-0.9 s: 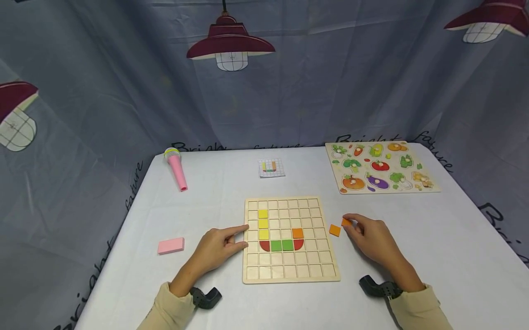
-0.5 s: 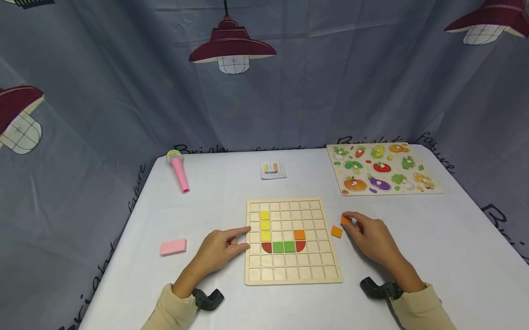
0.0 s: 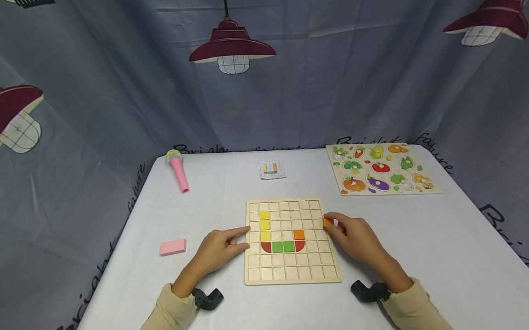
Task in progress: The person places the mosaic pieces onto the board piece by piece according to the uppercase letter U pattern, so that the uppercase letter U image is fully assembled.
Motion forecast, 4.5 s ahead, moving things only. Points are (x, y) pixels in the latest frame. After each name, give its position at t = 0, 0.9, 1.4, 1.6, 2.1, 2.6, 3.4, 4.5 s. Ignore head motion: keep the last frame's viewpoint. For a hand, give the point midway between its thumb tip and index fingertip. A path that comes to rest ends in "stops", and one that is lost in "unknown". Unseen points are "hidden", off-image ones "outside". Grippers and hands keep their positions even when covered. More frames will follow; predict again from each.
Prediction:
orange square mosaic tile: (328, 222) (300, 224) stops
right hand: (331, 224) (302, 226) (299, 226) (299, 226) (305, 218) (328, 222) (344, 233) (343, 230)

